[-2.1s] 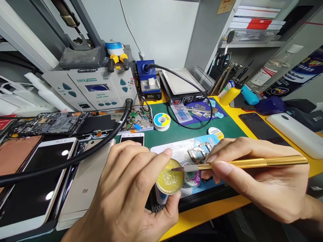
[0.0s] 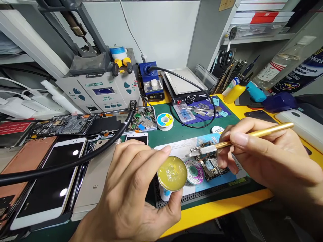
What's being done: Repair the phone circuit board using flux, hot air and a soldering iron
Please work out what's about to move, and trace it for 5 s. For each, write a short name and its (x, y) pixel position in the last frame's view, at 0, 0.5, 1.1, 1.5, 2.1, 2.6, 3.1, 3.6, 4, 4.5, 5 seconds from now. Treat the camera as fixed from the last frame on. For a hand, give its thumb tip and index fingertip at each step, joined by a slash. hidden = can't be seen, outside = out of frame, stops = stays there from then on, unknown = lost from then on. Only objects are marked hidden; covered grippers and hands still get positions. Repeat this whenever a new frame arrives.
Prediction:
round tin of yellow flux: (173, 173) (168, 168) (162, 138) (181, 127) (180, 132) (180, 132) (180, 132) (180, 132) (180, 132) (180, 132) hidden
gold-handled craft knife: (241, 138) (256, 135) outside outside (310, 128) (174, 128) (30, 98) (78, 101) (129, 109) (179, 116) (192, 121)
soldering iron: (152, 69) (152, 69) (152, 69) (152, 69) (152, 69) (152, 69) (158, 64) (191, 32) (286, 65) (286, 92) (280, 112)
left hand: (171, 180)/(168, 150) (163, 172)/(164, 142) (165, 143)/(157, 121) (186, 130)/(181, 119) (212, 140)/(203, 124) (166, 132)/(172, 114) (59, 86)/(69, 85) (95, 97)/(101, 94) (148, 111)/(149, 111) (196, 123)/(184, 121) (209, 128)/(198, 134)
right hand: (229, 136)/(231, 145) (235, 135)/(242, 135) (297, 111)/(288, 106) (313, 109)/(297, 104) (292, 125)/(268, 119) unknown

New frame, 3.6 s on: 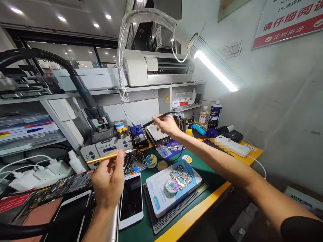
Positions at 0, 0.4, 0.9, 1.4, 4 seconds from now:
gold-handled craft knife: (111, 156) (133, 154) (156, 153) (164, 154) (167, 157)
soldering iron: (154, 120) (180, 129) (188, 136) (192, 145) (194, 148)
left hand: (120, 152)/(118, 151) (141, 153)/(142, 154) (164, 154)/(160, 155) (172, 156)/(170, 161) (174, 157)/(173, 161)
right hand: (148, 120)/(148, 120) (187, 122)/(187, 126) (186, 130)/(188, 133) (188, 142)/(189, 146) (190, 152)/(191, 153)

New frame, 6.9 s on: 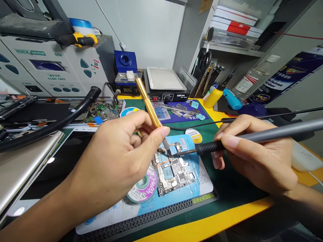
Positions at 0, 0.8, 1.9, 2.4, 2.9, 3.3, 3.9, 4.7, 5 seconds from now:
gold-handled craft knife: (154, 118) (154, 118) (154, 118) (151, 119) (150, 119) (148, 121) (151, 122) (156, 121) (158, 120)
soldering iron: (242, 140) (243, 141) (245, 158) (250, 166) (251, 165) (252, 167) (254, 166) (255, 158) (258, 158)
left hand: (170, 129)/(169, 134) (170, 129)/(166, 135) (169, 132)/(162, 138) (168, 130)/(160, 140) (167, 135)/(164, 136) (162, 134)/(162, 127) (167, 129)/(163, 122) (169, 127)/(168, 129) (172, 127)/(172, 131)
right hand: (221, 137)/(227, 147) (220, 138)/(227, 148) (223, 154)/(224, 163) (228, 160)/(228, 170) (230, 161)/(227, 169) (229, 162)/(228, 169) (228, 163)/(226, 169) (226, 157)/(226, 164) (224, 157)/(225, 164)

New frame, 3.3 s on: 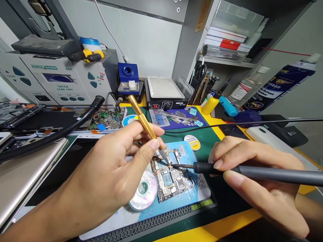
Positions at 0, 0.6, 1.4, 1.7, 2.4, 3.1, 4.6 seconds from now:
gold-handled craft knife: (149, 130) (152, 131) (156, 129) (158, 129) (160, 128) (159, 128) (125, 146)
soldering iron: (242, 172) (244, 172) (245, 164) (247, 164) (248, 163) (240, 142) (252, 175)
left hand: (162, 142)/(161, 135) (166, 137)/(163, 130) (168, 135)/(167, 136) (171, 135)/(171, 139) (174, 136)/(165, 141) (173, 137)/(163, 140) (121, 159)/(111, 165)
right hand: (223, 168)/(221, 175) (223, 168)/(219, 174) (220, 163)/(219, 169) (218, 163)/(218, 170) (219, 159)/(219, 168) (211, 143)/(214, 153) (222, 169)/(224, 178)

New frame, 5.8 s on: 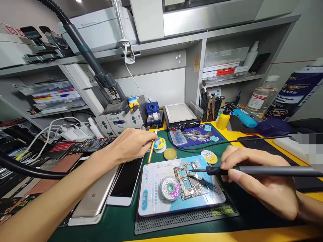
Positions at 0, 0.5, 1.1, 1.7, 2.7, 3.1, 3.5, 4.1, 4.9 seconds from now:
gold-handled craft knife: (152, 148) (157, 136) (158, 140) (155, 144) stops
soldering iron: (245, 171) (247, 160) (246, 160) (243, 156) (237, 162) (232, 167) (231, 168) (229, 167) (228, 169)
desoldering wick spool with pink label: (170, 189) (170, 189) (170, 189) (170, 189) (169, 181) (169, 185) (170, 183) (174, 183) (172, 180)
left hand: (154, 145)/(155, 141) (159, 148)/(158, 142) (157, 147)/(155, 140) (160, 156)/(157, 148) (167, 183)/(179, 174) (164, 185)/(177, 172) (168, 181)/(177, 173) (176, 176)/(176, 181) (182, 171)/(183, 167)
right hand: (225, 166)/(225, 172) (228, 158)/(226, 162) (227, 157)/(224, 162) (223, 153)/(221, 160) (222, 165)/(216, 168) (224, 167)/(217, 171) (225, 169)/(211, 174) (223, 168)/(209, 171) (224, 171)/(209, 172)

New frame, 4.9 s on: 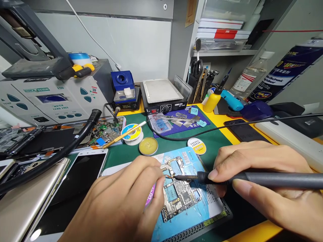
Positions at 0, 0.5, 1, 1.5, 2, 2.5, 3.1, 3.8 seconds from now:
soldering iron: (246, 179) (245, 179) (245, 182) (245, 185) (245, 186) (243, 187) (243, 187) (242, 191)
left hand: (166, 178)/(167, 168) (154, 181)/(163, 180) (155, 179)/(163, 181) (153, 177)/(161, 182) (154, 179)/(166, 177) (155, 178)/(165, 175) (154, 178)/(164, 176) (152, 177)/(159, 188)
right hand: (231, 177)/(215, 188) (231, 177)/(217, 188) (228, 178)/(216, 184) (229, 179)/(215, 188) (230, 179)/(216, 189) (224, 176)/(215, 188) (229, 182)/(215, 189) (226, 182)/(216, 190)

